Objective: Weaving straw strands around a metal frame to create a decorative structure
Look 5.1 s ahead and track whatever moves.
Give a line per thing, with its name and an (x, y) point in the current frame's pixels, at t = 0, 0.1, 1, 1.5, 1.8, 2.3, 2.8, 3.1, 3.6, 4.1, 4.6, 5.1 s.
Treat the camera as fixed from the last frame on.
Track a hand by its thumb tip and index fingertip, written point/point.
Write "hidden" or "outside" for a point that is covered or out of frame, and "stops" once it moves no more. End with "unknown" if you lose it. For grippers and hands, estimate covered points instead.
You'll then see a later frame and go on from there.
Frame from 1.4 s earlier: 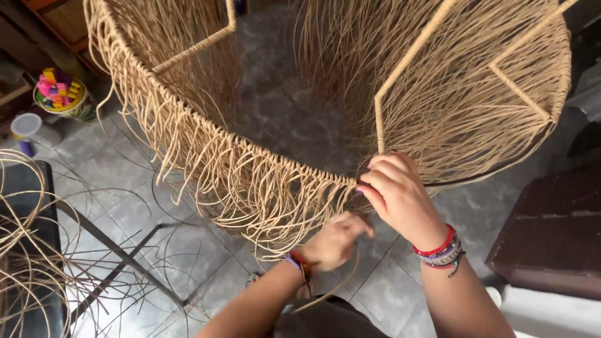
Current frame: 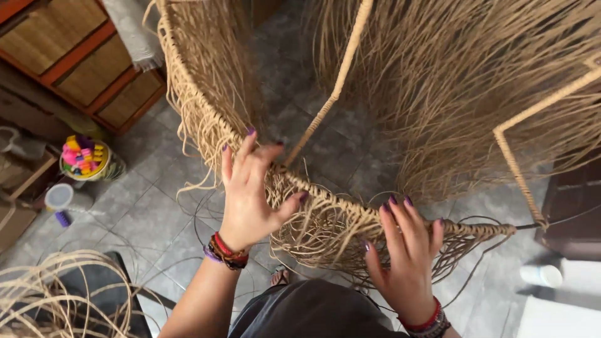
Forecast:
round metal frame with woven straw fringe: (366, 117) (360, 116) (338, 117) (337, 113) (338, 112) (340, 109) (340, 107) (340, 107) (344, 107) stops
left hand: (305, 192)/(283, 153) (300, 193)/(289, 164) (300, 191)/(298, 178) (300, 190)/(299, 180) (300, 191)/(299, 181) (332, 203)/(334, 196) (331, 202)/(333, 198) (332, 202)/(334, 198) (332, 202)/(333, 199) (332, 205)/(336, 195) (372, 211)/(365, 207) (368, 207)/(363, 206)
right hand: (370, 241)/(381, 210) (373, 238)/(383, 209) (327, 258)/(334, 225) (301, 254)/(320, 211) (305, 258)/(328, 213) (307, 261)/(332, 219) (315, 263)/(345, 221) (317, 266)/(349, 222) (326, 266)/(360, 225) (337, 264)/(376, 226) (341, 266)/(372, 227) (352, 268)/(386, 230)

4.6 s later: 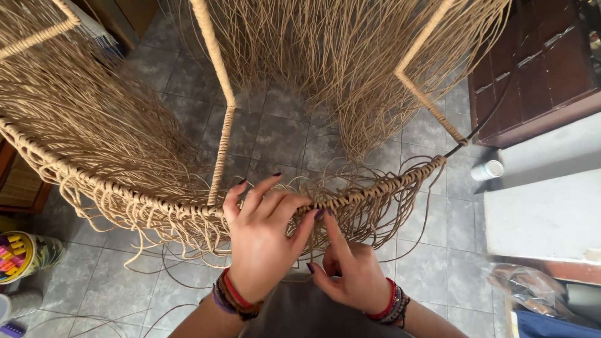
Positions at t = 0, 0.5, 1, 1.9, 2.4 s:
round metal frame with woven straw fringe: (244, 108) (246, 107) (250, 103) (252, 96) (251, 94)
left hand: (314, 207)/(307, 206) (310, 204)/(304, 205) (307, 200)/(301, 201) (335, 189)/(331, 190) (330, 188)/(328, 189)
right hand: (312, 265)/(324, 218) (323, 262)/(338, 214) (327, 256)/(343, 208) (333, 248)/(342, 204) (344, 241)/(357, 197)

